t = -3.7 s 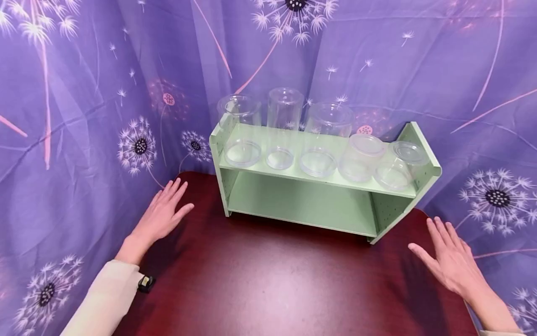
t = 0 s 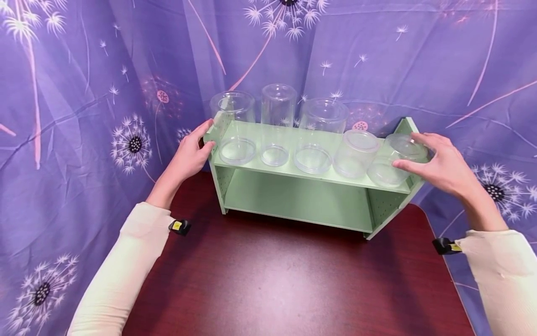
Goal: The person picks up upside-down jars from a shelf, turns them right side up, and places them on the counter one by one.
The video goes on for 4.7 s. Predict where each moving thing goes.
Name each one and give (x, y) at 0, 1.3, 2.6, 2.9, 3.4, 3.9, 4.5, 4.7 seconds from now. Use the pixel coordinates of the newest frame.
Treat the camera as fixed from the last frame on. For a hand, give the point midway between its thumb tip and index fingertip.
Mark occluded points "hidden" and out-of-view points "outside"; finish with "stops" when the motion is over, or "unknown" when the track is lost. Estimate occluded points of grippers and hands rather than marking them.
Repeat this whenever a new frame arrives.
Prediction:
short clear plastic jar: (397, 160) (449, 167) (418, 230) (403, 239) (370, 252) (353, 255) (340, 255) (335, 254)
right hand: (407, 148) (467, 160) (436, 227) (420, 235) (385, 249) (367, 252) (355, 252) (351, 251)

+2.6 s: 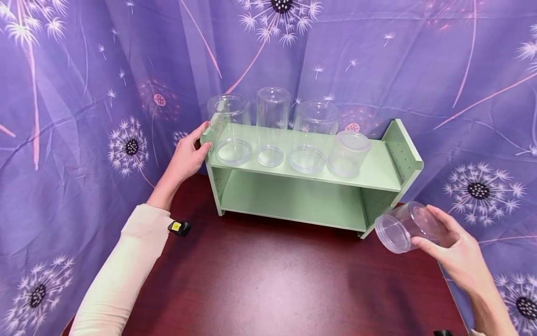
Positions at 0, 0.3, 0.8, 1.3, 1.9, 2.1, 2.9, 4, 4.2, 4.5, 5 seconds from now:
short clear plastic jar: (408, 227) (394, 236) (363, 249) (347, 253) (334, 253) (329, 253) (314, 255) (297, 250) (295, 250) (291, 251) (278, 249)
left hand: (212, 131) (211, 131) (212, 131) (198, 144) (222, 198) (237, 211) (282, 248) (292, 251) (289, 250) (284, 249) (270, 244)
right hand: (424, 223) (409, 231) (378, 246) (360, 249) (349, 249) (344, 249) (328, 250) (314, 248) (316, 246) (325, 241) (363, 225)

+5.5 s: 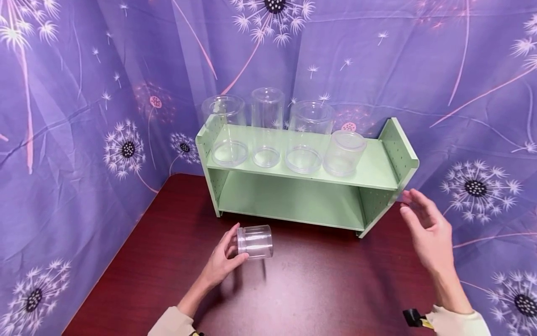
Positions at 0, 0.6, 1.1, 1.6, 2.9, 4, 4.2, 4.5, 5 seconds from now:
short clear plastic jar: (255, 242) (220, 238) (202, 234) (197, 229) (203, 233) (204, 238) stops
left hand: (245, 238) (211, 233) (195, 228) (193, 222) (201, 226) (204, 233) (204, 233) (205, 232) (203, 219)
right hand: (409, 200) (425, 167) (414, 156) stops

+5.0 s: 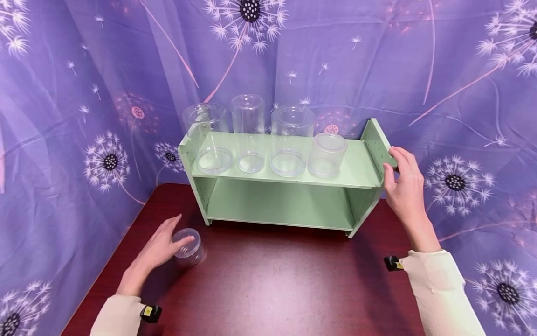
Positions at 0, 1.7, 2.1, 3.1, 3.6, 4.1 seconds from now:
tall wide clear plastic jar: (210, 139) (210, 139) (210, 139) (208, 140) (204, 141) (198, 154)
left hand: (190, 227) (188, 117) (198, 115) (202, 115) (196, 115) (190, 131)

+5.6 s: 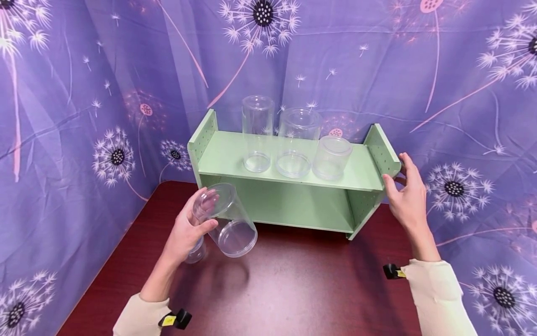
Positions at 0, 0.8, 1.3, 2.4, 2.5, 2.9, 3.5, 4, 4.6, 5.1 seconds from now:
tall wide clear plastic jar: (224, 219) (247, 235) (266, 242) (279, 246) (280, 246) (283, 246) (291, 247) (312, 243) (343, 239) (370, 236)
left hand: (216, 204) (233, 222) (249, 226) (257, 231) (257, 231) (260, 233) (261, 239) (231, 208) (186, 159) (192, 138)
right hand: (398, 165) (361, 233) (317, 258) (294, 262) (296, 262) (301, 260) (314, 251) (339, 244) (375, 240) (402, 236)

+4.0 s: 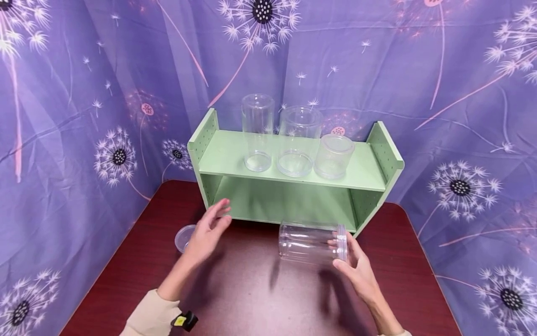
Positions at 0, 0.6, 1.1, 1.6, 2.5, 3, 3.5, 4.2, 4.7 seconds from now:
tall wide clear plastic jar: (313, 243) (345, 239) (372, 236) (393, 237) (387, 248) (378, 257) (376, 262) stops
left hand: (232, 208) (185, 159) (192, 138) (201, 136) stops
right hand: (340, 244) (377, 240) (405, 236) (420, 235) (402, 241) (391, 249) (386, 255) (386, 258) (400, 232)

